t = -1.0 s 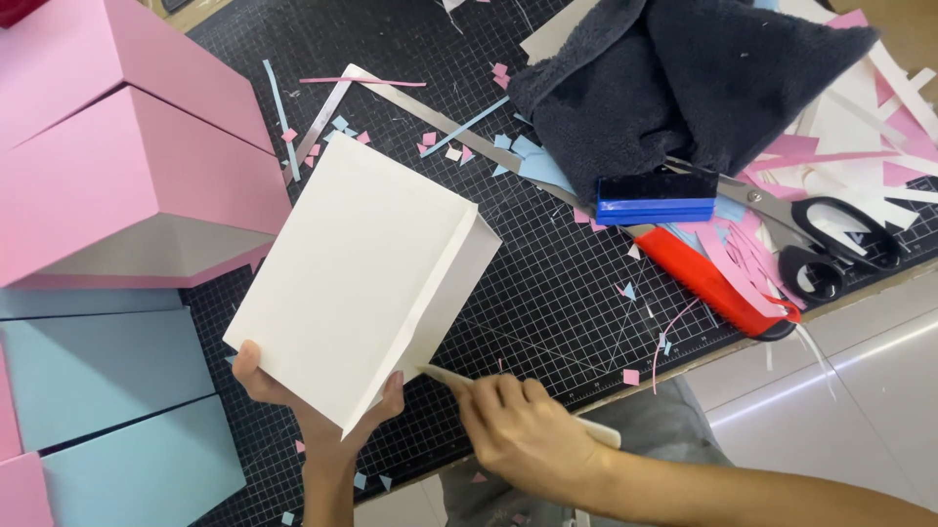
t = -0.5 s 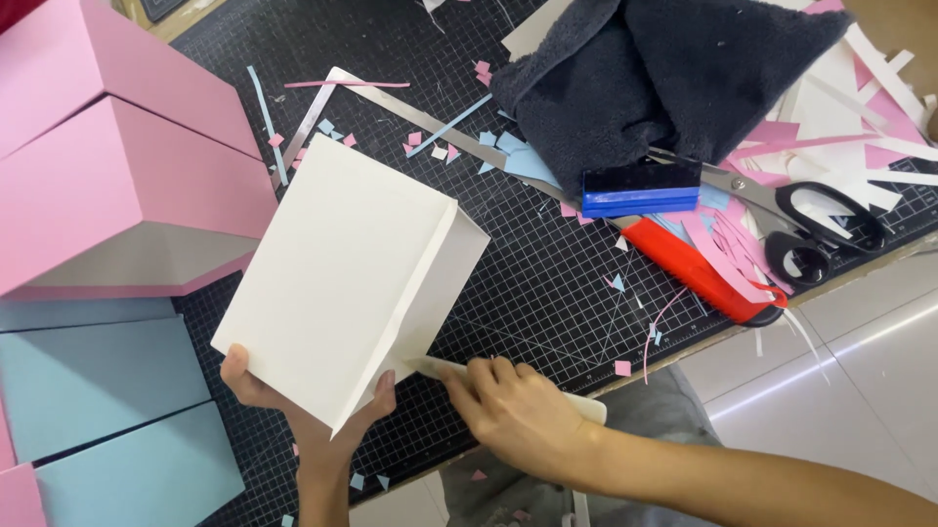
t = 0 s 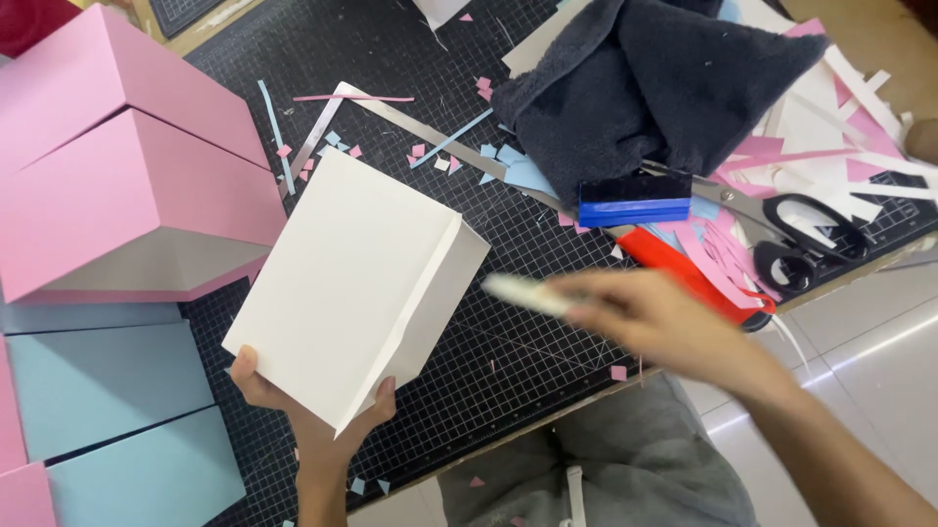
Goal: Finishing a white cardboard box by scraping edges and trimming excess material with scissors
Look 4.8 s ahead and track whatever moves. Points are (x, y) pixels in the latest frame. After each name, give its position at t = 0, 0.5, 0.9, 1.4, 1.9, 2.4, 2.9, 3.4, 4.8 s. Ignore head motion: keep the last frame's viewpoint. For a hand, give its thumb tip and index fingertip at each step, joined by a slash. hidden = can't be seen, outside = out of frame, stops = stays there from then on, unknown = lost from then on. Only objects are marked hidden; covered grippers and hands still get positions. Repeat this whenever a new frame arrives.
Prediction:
white cardboard box: (355, 287) (349, 292) (300, 266) (393, 326) (374, 325) (360, 351) (371, 342) (384, 348) (388, 344)
white bone folder scraper: (564, 303) (776, 175) (822, 207) (726, 320) (582, 354) (458, 484) (568, 273) (572, 267) (545, 460)
left hand: (391, 371)/(255, 352) (386, 378)/(242, 354) (210, 337)/(208, 303) (432, 266)/(470, 228) (483, 384)/(491, 239) (393, 311)/(480, 232) (484, 377)/(431, 206) (505, 367)/(432, 213) (500, 347)/(407, 212)
right hand: (571, 308)/(552, 278) (780, 178)/(749, 161) (835, 235)/(819, 180) (705, 334)/(696, 276) (573, 355)/(557, 324) (451, 475)/(423, 468) (562, 294)/(551, 246) (561, 282)/(540, 244) (541, 480)/(501, 460)

